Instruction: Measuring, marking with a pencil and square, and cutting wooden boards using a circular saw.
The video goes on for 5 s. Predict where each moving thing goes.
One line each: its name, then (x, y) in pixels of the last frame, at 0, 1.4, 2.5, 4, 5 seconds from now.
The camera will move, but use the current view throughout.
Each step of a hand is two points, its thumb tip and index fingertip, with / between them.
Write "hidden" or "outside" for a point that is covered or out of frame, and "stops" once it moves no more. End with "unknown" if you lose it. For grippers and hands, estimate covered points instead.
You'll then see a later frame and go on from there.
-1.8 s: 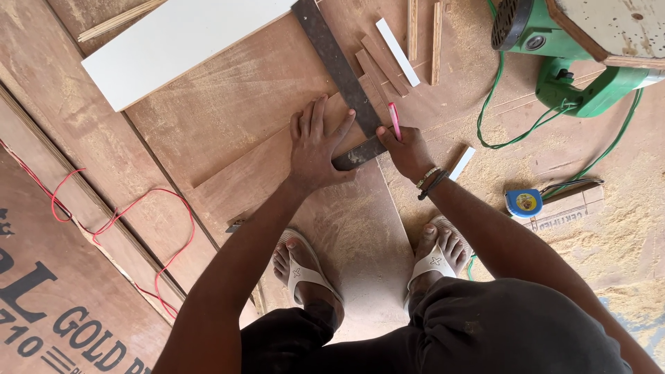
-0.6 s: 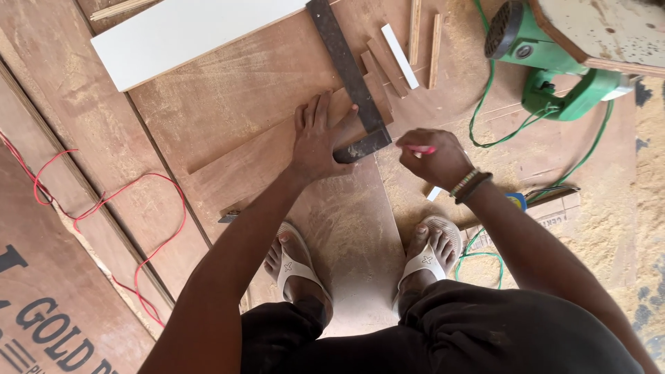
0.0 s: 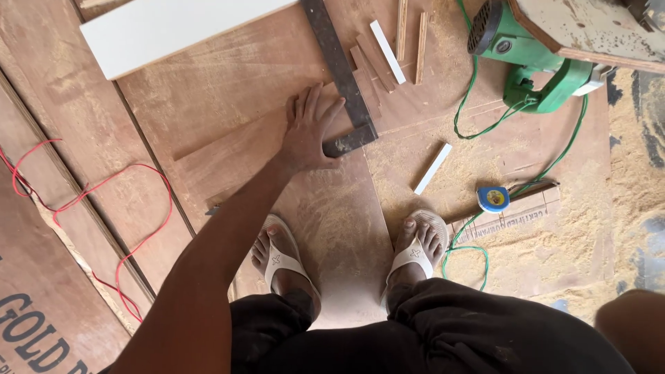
dark metal try square: (341, 73) (345, 80) (351, 104) hidden (350, 102)
green circular saw with wooden base: (556, 52) (566, 14) (427, 146) (414, 136) (407, 129)
brown plywood board: (265, 143) (266, 132) (257, 131) hidden (260, 141)
right hand: (525, 139)/(512, 134) (621, 25)/(618, 12) (488, 169)/(450, 174) (494, 159)/(455, 166) (485, 157)/(449, 159)

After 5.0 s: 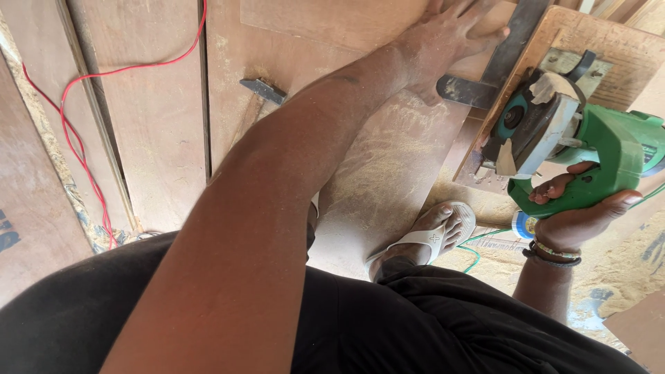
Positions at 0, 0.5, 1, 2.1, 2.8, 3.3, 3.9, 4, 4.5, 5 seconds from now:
dark metal try square: (511, 48) (475, 34) (532, 9) outside outside outside outside outside (483, 81) (470, 157)
green circular saw with wooden base: (572, 130) (539, 106) outside outside outside stops
blue and white tape measure: (524, 224) (524, 224) (524, 224) (524, 224) (524, 224) (524, 224) (524, 224) (525, 222) (532, 208) (457, 63)
brown plywood board: (359, 21) hidden hidden outside outside outside (378, 7) (370, 8) (378, 7) (378, 7)
narrow plywood offcut: hidden hidden hidden (540, 32) (531, 28) (554, 66) (536, 87) stops
left hand: (425, 110)/(507, 32) (433, 127)/(516, 57) (448, 111)/(513, 48) (426, 96)/(501, 8) (426, 98)/(502, 10) (423, 102)/(494, 15) (422, 102)/(491, 17) (421, 101)/(483, 15) (417, 128)/(434, 110) (440, 40)/(436, 59)
right hand: (636, 214)/(571, 183) (563, 171)/(545, 147) outside (625, 197)/(604, 179) (513, 67)/(517, 67) (538, 97)/(550, 96) (510, 179)/(518, 177) (493, 210)/(508, 201) (520, 209)/(531, 189) (447, 81)/(452, 46)

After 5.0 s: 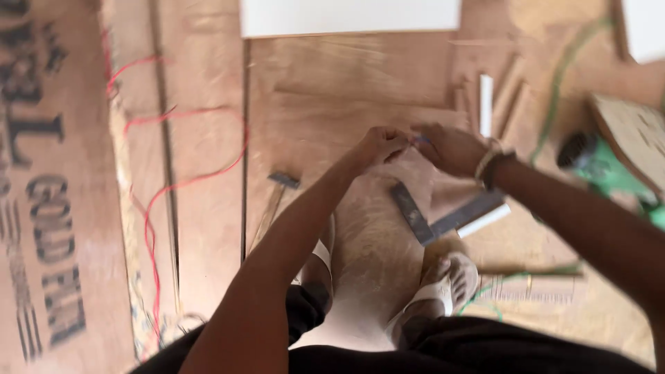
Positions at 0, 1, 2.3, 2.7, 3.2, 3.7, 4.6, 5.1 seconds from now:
blue and white tape measure: (421, 140) (497, 147) (465, 204) (507, 208) (507, 208) (507, 208) (507, 208) (505, 200)
brown plywood board: (359, 116) (359, 116) (359, 116) (359, 116) (373, 108) (371, 75) stops
plywood board with one white face: (350, 16) (350, 16) (347, 10) (344, 23) (355, 76) (398, 160) (383, 138) (388, 132)
left hand: (411, 133)/(412, 144) (271, 116)/(264, 120) (349, 43)/outside (344, 58)/outside (337, 99)/(327, 84) (374, 146)/(358, 146) (318, 109)/(288, 74) (294, 138)/(310, 99)
right hand: (418, 152)/(417, 133) (485, 146)/(497, 155) (453, 206)/(462, 196) (443, 147)/(454, 154) (453, 108)/(480, 68) (498, 138)/(515, 145) (488, 129)/(487, 146) (486, 216)/(498, 193)

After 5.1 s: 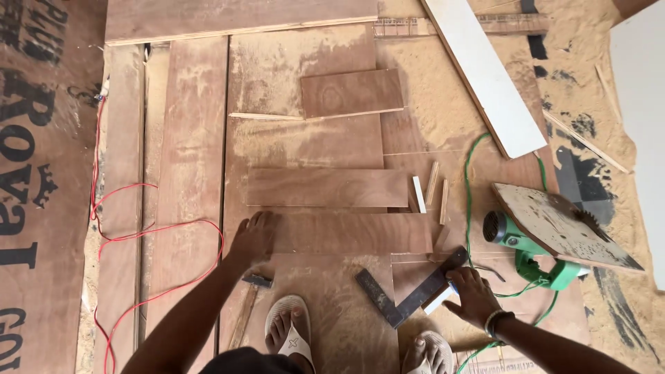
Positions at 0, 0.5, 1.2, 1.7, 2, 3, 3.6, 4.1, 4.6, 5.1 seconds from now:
blue and white tape measure: (457, 283) (418, 276) (412, 249) (422, 237) (431, 234) (437, 246) (436, 248) (435, 247) (469, 247) (469, 247)
left hand: (264, 249)/(277, 214) (328, 254)/(320, 234) (288, 233)/(293, 233) (246, 242)/(245, 242) (254, 241)/(253, 242) (255, 243)/(253, 243) (288, 231)/(280, 204) (387, 288)/(386, 240) (391, 290)/(390, 241) (392, 291)/(389, 241)
right hand: (445, 300)/(450, 277) (420, 271)/(410, 267) (403, 246)/(406, 250) (412, 235)/(416, 238) (421, 235)/(426, 239) (429, 245)/(430, 247) (429, 247)/(429, 249) (426, 245)/(431, 246) (504, 207)/(506, 190) (456, 267)/(458, 263)

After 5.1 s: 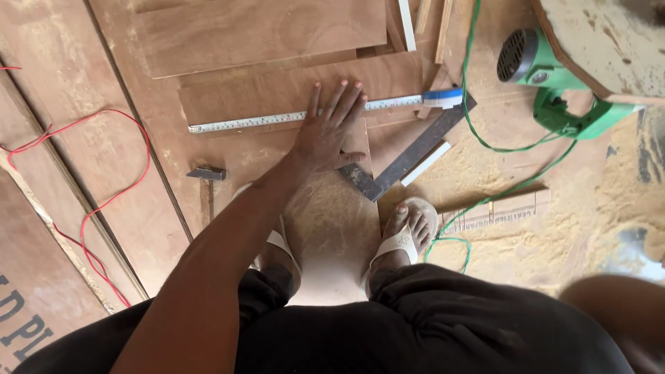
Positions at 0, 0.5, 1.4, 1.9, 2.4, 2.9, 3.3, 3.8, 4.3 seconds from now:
left hand: (368, 161)/(362, 97) (366, 164)/(362, 98) (365, 165)/(362, 98) (397, 162)/(402, 98) stops
right hand: (446, 127)/(450, 121) (430, 95)/(430, 93) stops

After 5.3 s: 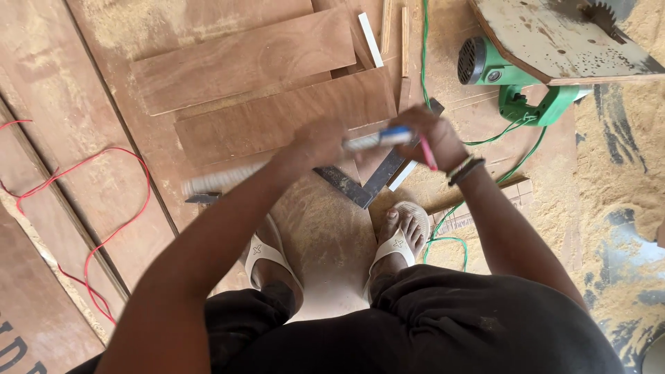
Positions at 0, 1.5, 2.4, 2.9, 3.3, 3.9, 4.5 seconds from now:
dark metal try square: (389, 167) (366, 68) stops
pink pencil: (427, 152) (415, 139) (417, 140) (417, 139) (419, 138) (447, 136) (406, 92)
blue and white tape measure: (395, 136) (470, 182) (470, 182) (470, 182) (470, 182) (470, 182) hidden
left hand: (361, 166)/(339, 155) (360, 161)/(359, 84) (354, 154)/(368, 90) (355, 152)/(368, 90) (357, 151)/(368, 88) (353, 155)/(367, 90) (352, 156)/(367, 89)
right hand: (392, 141)/(387, 130) (382, 127)/(378, 135) (382, 125)/(380, 140) (384, 122)/(379, 136) (385, 121)/(381, 138) (437, 113)/(416, 126) (391, 78)/(386, 66)

